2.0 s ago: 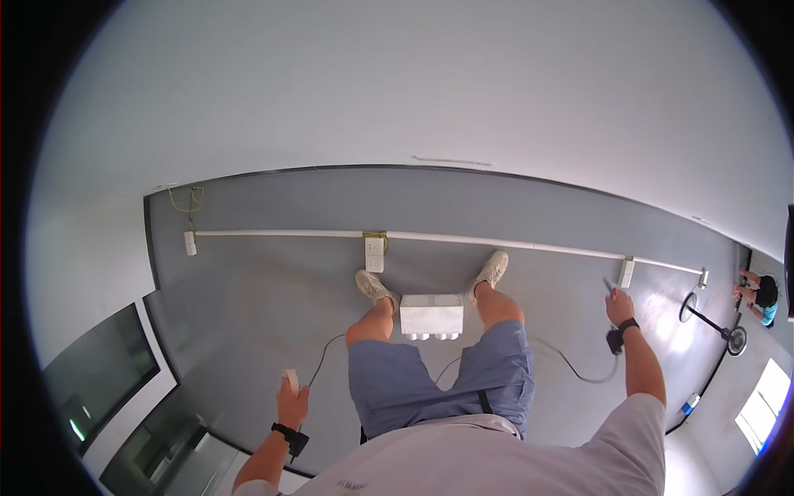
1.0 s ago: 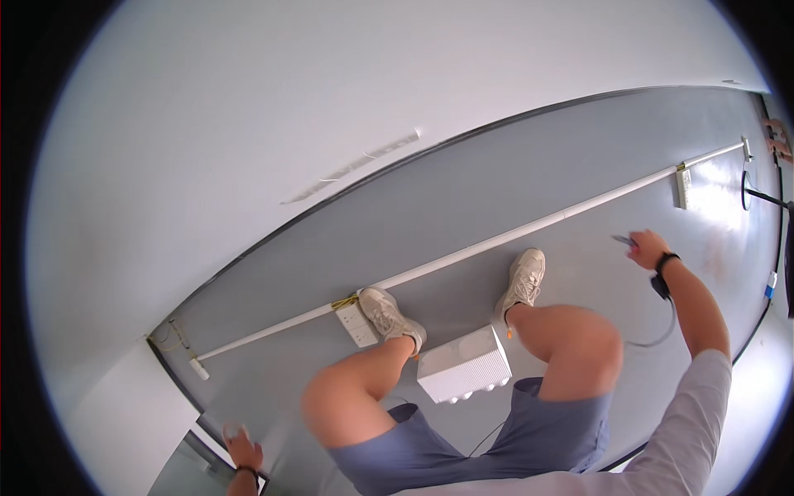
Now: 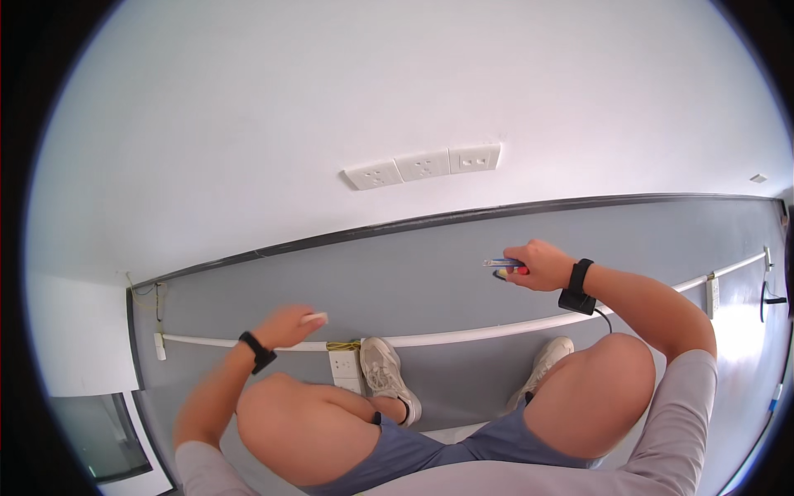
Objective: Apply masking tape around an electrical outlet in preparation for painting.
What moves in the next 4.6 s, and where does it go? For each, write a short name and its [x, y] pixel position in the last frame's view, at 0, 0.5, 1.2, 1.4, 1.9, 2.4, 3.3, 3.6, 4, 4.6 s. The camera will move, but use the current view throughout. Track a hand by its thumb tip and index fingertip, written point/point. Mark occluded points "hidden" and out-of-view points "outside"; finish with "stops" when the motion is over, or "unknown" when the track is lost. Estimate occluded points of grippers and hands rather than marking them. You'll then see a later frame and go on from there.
yellow-handled paintbrush: [510, 272] [425, 226] [432, 150] [500, 144] [518, 149] [507, 195] [467, 193] [406, 202] [352, 215] [381, 212]
blue utility knife: [502, 263] [416, 233] [454, 152] [523, 148] [534, 175] [513, 214] [467, 210] [407, 218] [352, 231] [380, 227]
left hand: [321, 315]/[313, 316] [396, 338]/[384, 329] [391, 358]/[381, 345] [382, 358]/[371, 345] [372, 361]/[362, 349] [369, 353]/[359, 341] [372, 358]/[362, 344] [373, 362]/[363, 349] stops
right hand: [508, 273]/[515, 266] [435, 237]/[437, 227] [468, 157]/[470, 144] [535, 153]/[543, 143] [542, 177]/[551, 174] [510, 215]/[522, 216] [455, 212]/[468, 218] [400, 224]/[413, 226] [356, 240]/[366, 237] [382, 237]/[391, 236]

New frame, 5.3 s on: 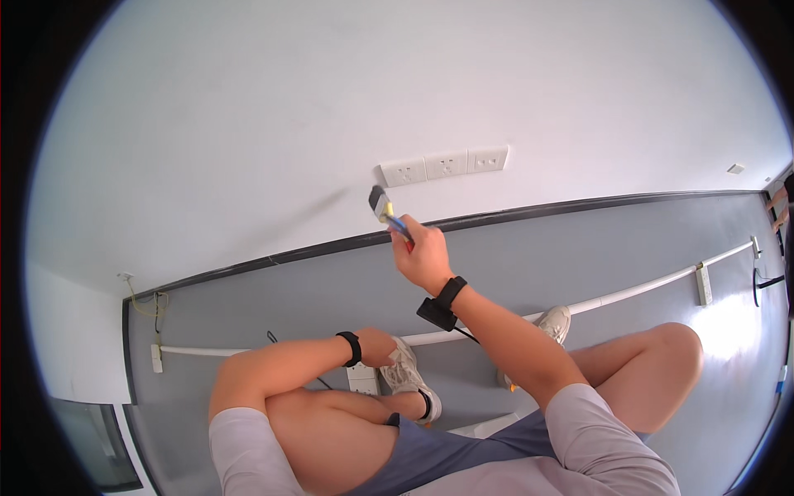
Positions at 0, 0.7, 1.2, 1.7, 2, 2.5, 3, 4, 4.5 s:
yellow-handled paintbrush: [387, 212] [389, 184] [442, 160] [546, 157] [481, 160] [547, 169] [533, 201] [445, 202] [383, 244]
blue utility knife: [398, 227] [413, 169] [487, 145] [584, 167] [519, 155] [590, 183] [567, 221] [457, 216] [401, 237]
right hand: [394, 233]/[400, 228] [383, 190]/[390, 185] [451, 152]/[458, 150] [548, 154]/[552, 157] [485, 157]/[490, 161] [554, 169]/[556, 169] [541, 202]/[544, 203] [434, 216]/[441, 211] [394, 248]/[396, 240]

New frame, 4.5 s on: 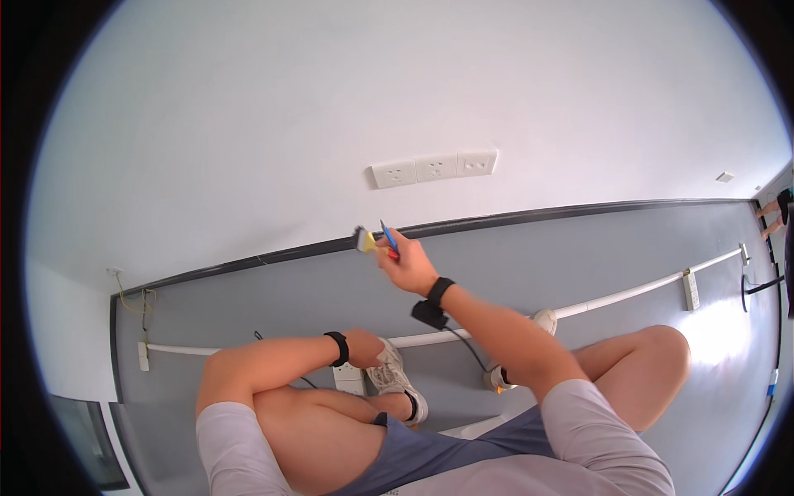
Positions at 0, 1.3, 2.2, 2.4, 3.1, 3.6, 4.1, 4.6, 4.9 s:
beige masking tape roll: hidden [348, 298] [365, 283] [363, 283] [385, 300] [403, 287] [426, 272] [435, 252] [428, 241]
yellow-handled paintbrush: [372, 244] [570, 288] [562, 300] stops
blue utility knife: [390, 238] hidden [555, 283] [560, 265] [559, 293] [546, 308] stops
left hand: [381, 363]/[370, 353] [350, 303]/[338, 301] [359, 286]/[359, 275] [353, 287]/[355, 276] [378, 306]/[378, 295] [401, 292]/[393, 278] [426, 267]/[418, 262] [423, 243]/[421, 246] [407, 231]/[417, 236]
right hand: [382, 249]/[384, 241] [572, 295]/[577, 296] [560, 289]/[563, 286] [566, 271]/[569, 266] [563, 296]/[565, 290] [550, 309]/[552, 307] [569, 255]/[570, 253] [492, 227]/[489, 211] [449, 275]/[444, 256]

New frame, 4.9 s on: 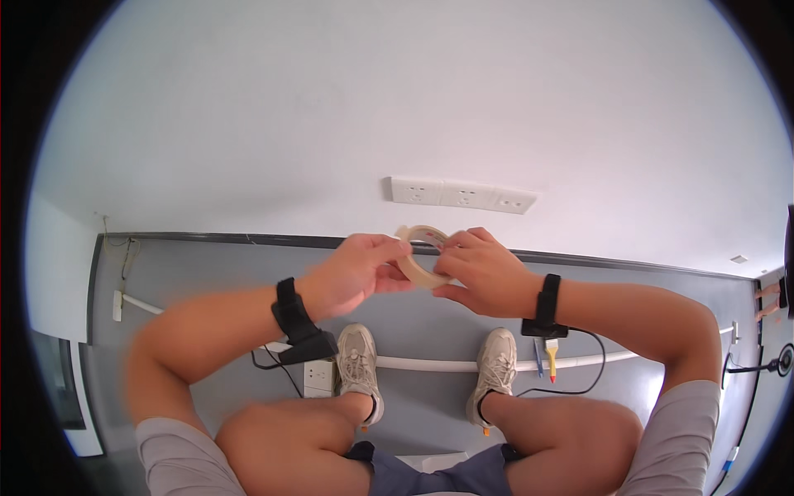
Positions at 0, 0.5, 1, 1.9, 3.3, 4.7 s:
beige masking tape roll: [426, 257] [439, 266] [453, 273] [513, 257] [474, 197] [475, 195]
left hand: [405, 240]/[414, 249] [401, 246]/[399, 241] [415, 259]/[411, 259] [396, 216]/[394, 223] [390, 166]/[382, 172] [387, 167]/[379, 173]
right hand: [441, 299]/[440, 276] [462, 293]/[454, 278] [475, 301]/[470, 285] [538, 278]/[529, 268] [460, 218]/[470, 207] [460, 216]/[468, 206]

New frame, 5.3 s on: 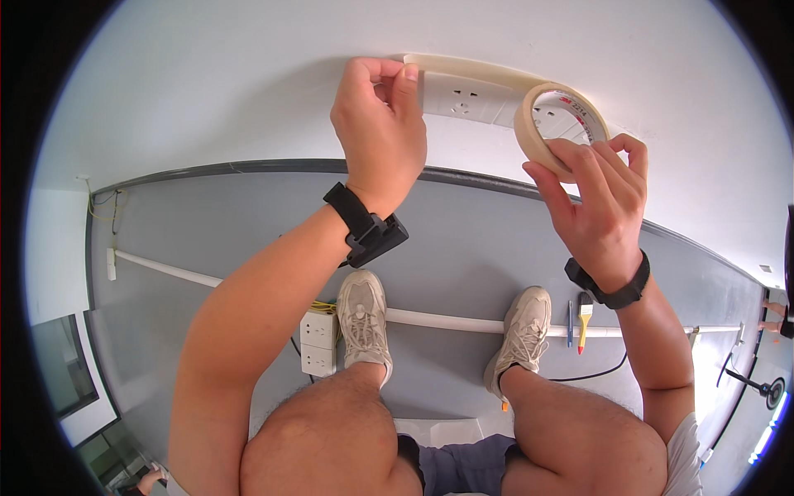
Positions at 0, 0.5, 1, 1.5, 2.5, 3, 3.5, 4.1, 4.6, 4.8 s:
left hand: [416, 63]/[401, 73] [416, 62]/[400, 71] [414, 62]/[389, 82] [412, 58]/[386, 94] [441, 67]/[406, 93] [469, 75]/[434, 96] [468, 131]/[501, 84] [444, 145]/[467, 79] [475, 130]/[510, 82] [470, 113]/[470, 97]
right hand: [534, 160]/[553, 150] [534, 162]/[554, 152] [537, 162]/[557, 152] [537, 161]/[559, 154] [533, 157]/[555, 141] [530, 154]/[552, 137] [529, 154]/[551, 138] [531, 159]/[553, 142] [522, 159]/[568, 156] [519, 162]/[564, 158]

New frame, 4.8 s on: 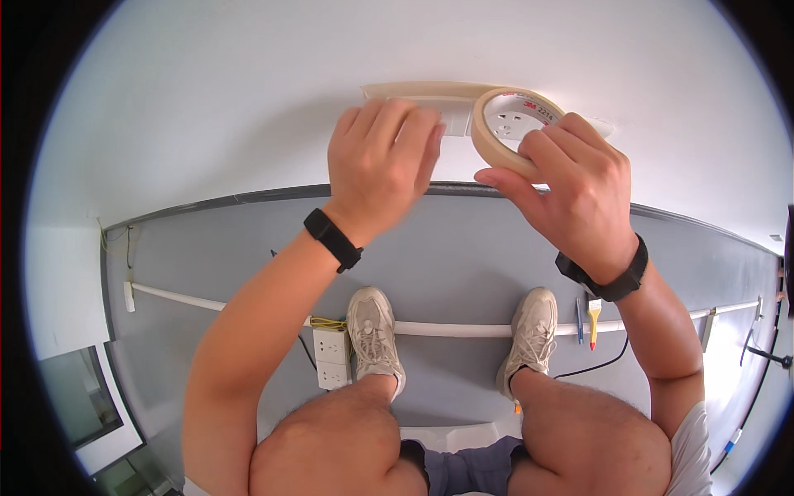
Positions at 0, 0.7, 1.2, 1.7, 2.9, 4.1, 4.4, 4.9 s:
beige masking tape roll: [520, 134] [517, 134] [519, 136] [519, 135] [573, 140] [646, 174] [642, 210] [653, 176]
left hand: [441, 128]/[438, 112] [424, 90]/[364, 121] [368, 91]/[310, 133] [430, 140]/[423, 120] [466, 147]/[485, 86] unknown
right hand: [489, 171]/[535, 161] [512, 176]/[541, 170] [512, 180]/[540, 169] [512, 180]/[542, 170] [567, 172]/[596, 179] [639, 186]/[659, 194] [651, 242]/[658, 231] [633, 187]/[657, 195]

